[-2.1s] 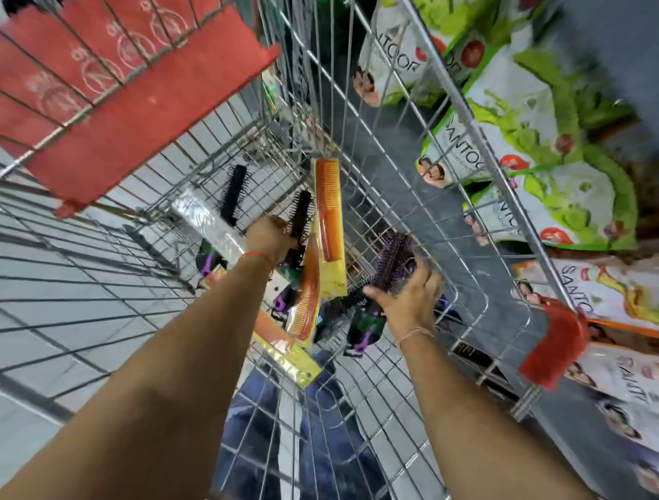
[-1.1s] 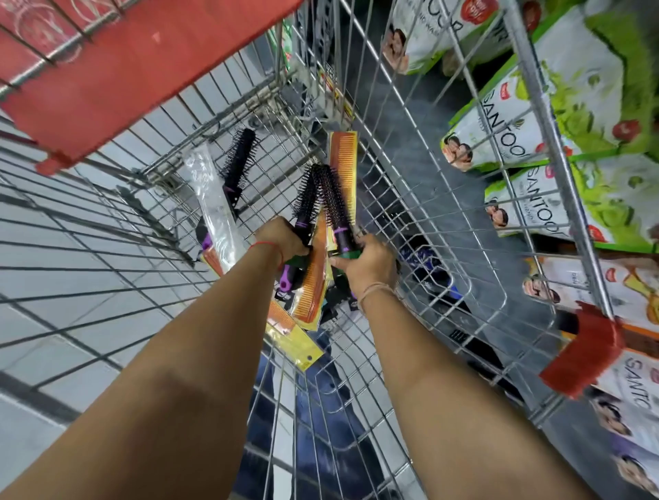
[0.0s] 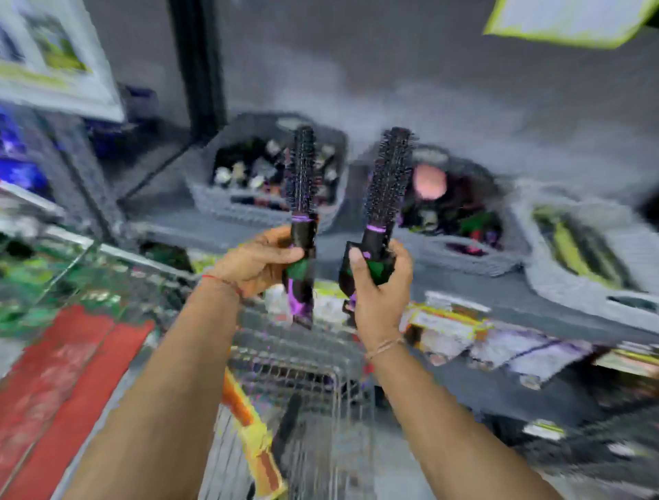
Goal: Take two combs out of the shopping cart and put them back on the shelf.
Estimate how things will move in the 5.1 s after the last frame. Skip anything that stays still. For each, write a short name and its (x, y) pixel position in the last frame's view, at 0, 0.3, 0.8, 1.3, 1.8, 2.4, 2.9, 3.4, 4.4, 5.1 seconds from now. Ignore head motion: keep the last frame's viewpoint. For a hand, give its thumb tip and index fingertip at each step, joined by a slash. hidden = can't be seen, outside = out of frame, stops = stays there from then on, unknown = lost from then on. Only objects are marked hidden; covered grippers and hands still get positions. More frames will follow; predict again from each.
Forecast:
round hairbrush with purple handle: (302, 222) (424, 133) (408, 208) stops
round hairbrush with purple handle: (378, 225) (512, 149) (477, 209) stops
orange comb in yellow packet: (240, 407) (240, 407) (240, 407) (240, 407) (240, 407) (235, 405) (246, 400) (314, 255) (655, 257) outside
orange comb in yellow packet: (264, 466) (264, 466) (264, 466) (264, 466) (264, 466) (272, 478) (229, 465) (271, 298) (555, 249) (620, 251)
left hand: (315, 270)/(321, 245) (429, 150)/(434, 141) (407, 201)/(400, 196) (408, 181)/(396, 178) (161, 285)/(173, 308) (245, 435)/(237, 452) (225, 466)/(229, 457) (277, 327)/(276, 313) (544, 241)/(525, 229) (408, 235)/(408, 253)
right hand: (351, 253)/(374, 241) (497, 166)/(515, 159) (485, 221)/(487, 216) (479, 206)/(491, 189) (218, 291)/(226, 285) (237, 420)/(256, 402) (265, 419)/(266, 403) (323, 311)/(330, 302) (634, 281)/(629, 271) (501, 199)/(497, 189)

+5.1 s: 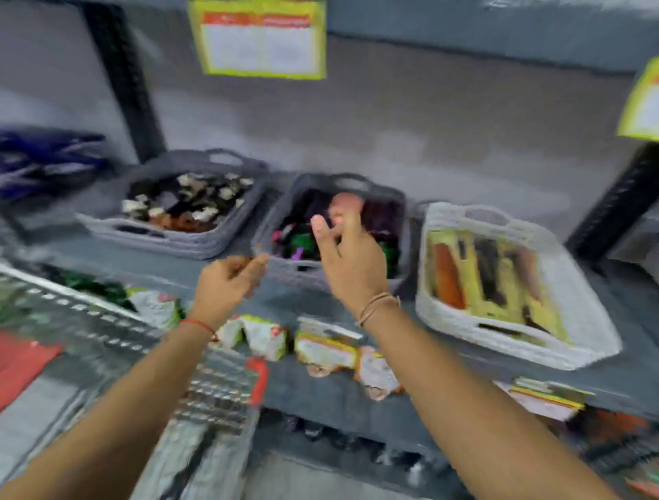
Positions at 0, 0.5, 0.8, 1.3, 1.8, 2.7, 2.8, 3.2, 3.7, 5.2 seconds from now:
round hairbrush with purple handle: (25, 461) (25, 461) (25, 461) (37, 454) (57, 436) (102, 457) (100, 454) (109, 451) (53, 383) (326, 224)
round hairbrush with blue handle: (163, 485) (163, 485) (163, 485) (140, 426) (143, 431) (142, 424) (154, 426) (148, 428) (172, 364) (360, 230)
left hand: (261, 257)/(263, 275) (49, 453)/(43, 474) (67, 473)/(59, 487) (78, 483)/(51, 470) (75, 452)/(70, 449) (127, 466)/(117, 469) (121, 473)/(106, 473) (130, 469)/(117, 469) (93, 419)/(105, 400) (319, 247)/(321, 232)
right hand: (313, 219)/(329, 210) (113, 428)/(145, 405) (171, 484)/(158, 485) (157, 421)/(136, 440) (158, 418)/(159, 413) (163, 436)/(154, 439) (183, 432)/(181, 437) (143, 454)/(160, 429) (139, 404)/(159, 377) (358, 240)/(366, 241)

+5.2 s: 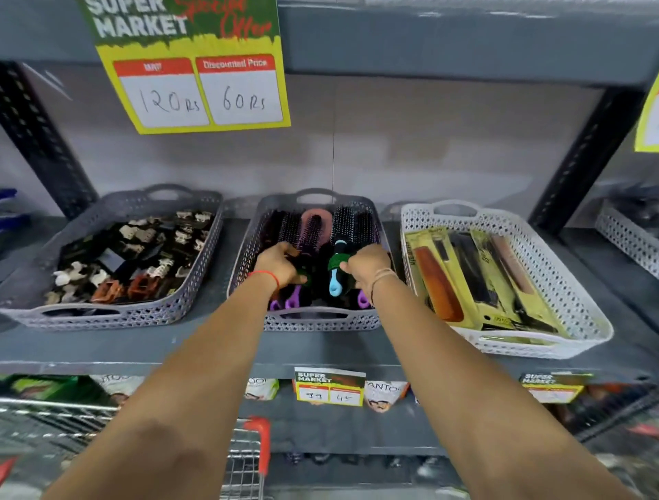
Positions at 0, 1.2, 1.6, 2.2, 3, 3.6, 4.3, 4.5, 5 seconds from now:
orange comb in yellow packet: outside outside outside outside outside outside outside (128, 457) (331, 315)
orange comb in white-backed yellow packet: outside outside outside outside outside outside outside outside (288, 316)
left hand: (300, 280)/(298, 261) outside/(30, 432) outside outside outside outside outside outside (294, 308)/(297, 307)
right hand: (340, 265)/(349, 263) (18, 407)/(76, 374) outside outside outside outside outside (141, 494)/(146, 491) (352, 314)/(370, 295)

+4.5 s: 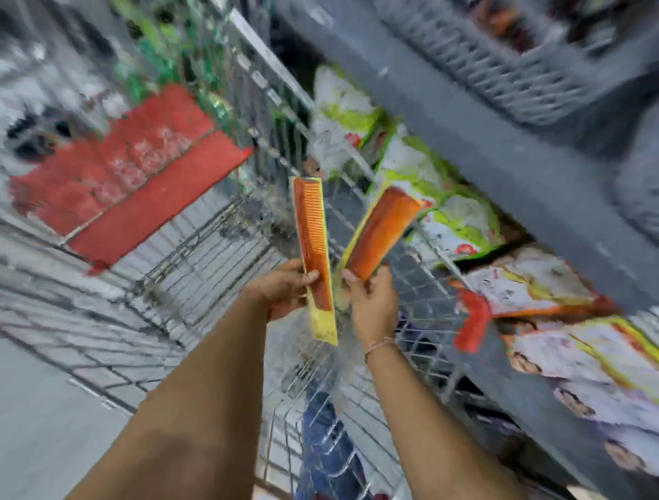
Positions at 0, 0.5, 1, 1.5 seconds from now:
orange comb in yellow packet: (379, 237) hidden outside outside
orange comb in white-backed yellow packet: (315, 258) outside outside outside
left hand: (327, 280)/(328, 276) outside outside outside
right hand: (345, 270)/(352, 272) outside outside outside

